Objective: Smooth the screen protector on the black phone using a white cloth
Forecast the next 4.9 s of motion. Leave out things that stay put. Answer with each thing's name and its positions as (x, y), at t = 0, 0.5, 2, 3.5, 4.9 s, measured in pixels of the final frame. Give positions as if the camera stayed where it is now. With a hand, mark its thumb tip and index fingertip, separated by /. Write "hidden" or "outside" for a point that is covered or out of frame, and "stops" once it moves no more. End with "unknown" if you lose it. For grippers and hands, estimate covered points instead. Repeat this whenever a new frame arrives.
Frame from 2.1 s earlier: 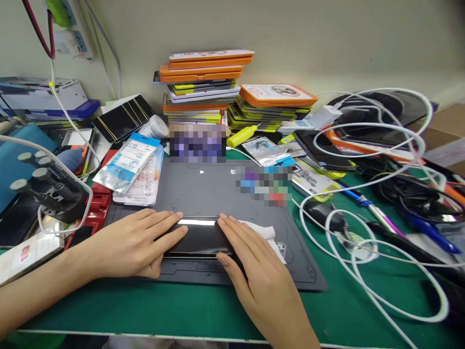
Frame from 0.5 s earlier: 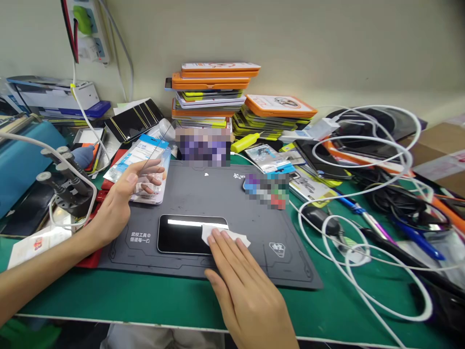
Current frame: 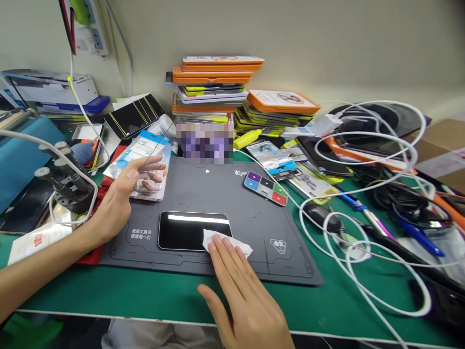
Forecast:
clear glass screen protector: (151, 155) (151, 156) (151, 156) (150, 168) (199, 228)
white cleaning cloth: (226, 244) (222, 244) (210, 243) (174, 246) (284, 232)
left hand: (137, 169)/(158, 160) (137, 169)/(158, 160) (135, 167)/(157, 156) (137, 173)/(157, 159) (178, 245)/(195, 221)
right hand: (202, 285)/(209, 247) (195, 283)/(203, 242) (171, 280)/(190, 239) (141, 291)/(157, 250) (224, 245)/(236, 209)

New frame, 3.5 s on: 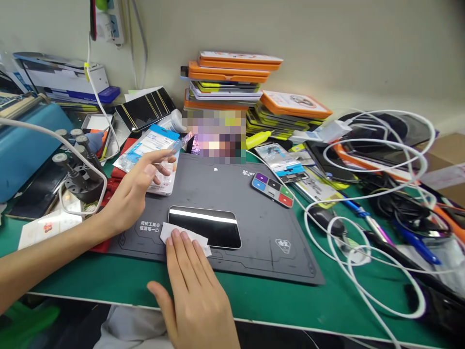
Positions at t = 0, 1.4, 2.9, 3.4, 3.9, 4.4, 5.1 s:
clear glass screen protector: (164, 160) (208, 222) stops
white cleaning cloth: (185, 238) (293, 232) stops
left hand: (153, 163)/(171, 151) (186, 238)/(205, 216) (192, 239)/(202, 218) stops
right hand: (151, 280)/(166, 242) (233, 240)/(246, 206) (243, 240)/(255, 207) (242, 241)/(247, 212) (242, 240)/(251, 209) (242, 239)/(256, 205) (242, 241)/(253, 209)

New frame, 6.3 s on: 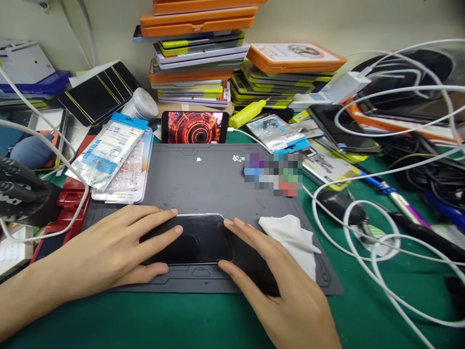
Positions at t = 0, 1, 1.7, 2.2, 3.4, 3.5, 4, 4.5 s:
left hand: (165, 261)/(180, 230) (164, 260)/(180, 231) (164, 262)/(179, 232) (164, 263)/(179, 232) (165, 267)/(179, 227) (165, 268)/(176, 226) (163, 263)/(171, 222) (164, 263)/(178, 213)
right hand: (228, 257)/(231, 224) (230, 257)/(236, 220) (229, 258)/(236, 221) (230, 255)/(240, 216) (227, 256)/(224, 218) stops

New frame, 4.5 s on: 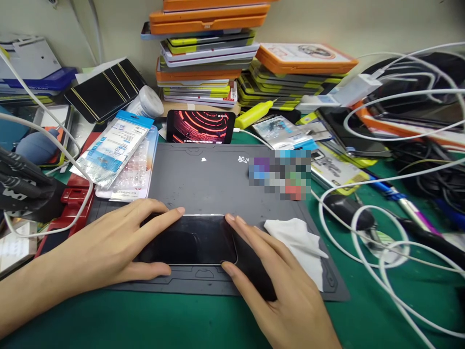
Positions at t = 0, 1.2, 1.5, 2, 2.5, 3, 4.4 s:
left hand: (168, 263)/(182, 212) (168, 265)/(181, 219) (168, 263)/(182, 220) (169, 267)/(181, 213) (166, 265)/(181, 211) (167, 268)/(183, 210) (168, 275)/(182, 197)
right hand: (231, 258)/(231, 221) (233, 258)/(242, 216) (234, 258)/(239, 218) (231, 258)/(236, 218) (232, 258)/(235, 220) (232, 257)/(233, 220) (232, 261)/(233, 224)

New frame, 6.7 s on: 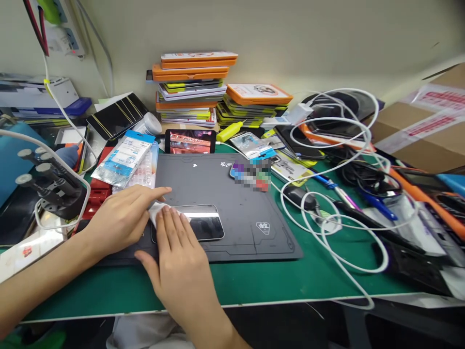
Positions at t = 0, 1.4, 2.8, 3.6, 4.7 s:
white cleaning cloth: (163, 212) (161, 228) (207, 237) (191, 237) (204, 225)
right hand: (137, 248)/(158, 212) (147, 262)/(162, 228) (202, 258)/(208, 234) (185, 262)/(190, 237) (208, 232)/(207, 214)

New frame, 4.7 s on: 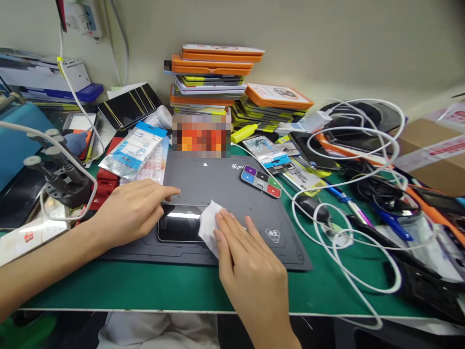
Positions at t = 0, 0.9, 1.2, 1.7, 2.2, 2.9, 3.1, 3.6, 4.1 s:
white cleaning cloth: (213, 226) (189, 232) (211, 236) (211, 233) (211, 233) (210, 234) (210, 235) (210, 235) (206, 225)
left hand: (159, 199)/(177, 193) (169, 208)/(181, 199) (169, 212)/(169, 206) (175, 216)/(159, 206) (173, 212)/(159, 207) (173, 215)/(161, 207) stops
right hand: (217, 234)/(217, 215) (186, 254)/(192, 225) (219, 243)/(217, 225) (216, 244)/(216, 225) (217, 244)/(217, 225) (216, 245)/(217, 225) (216, 245)/(217, 225) (215, 245)/(216, 226) (202, 239)/(212, 216)

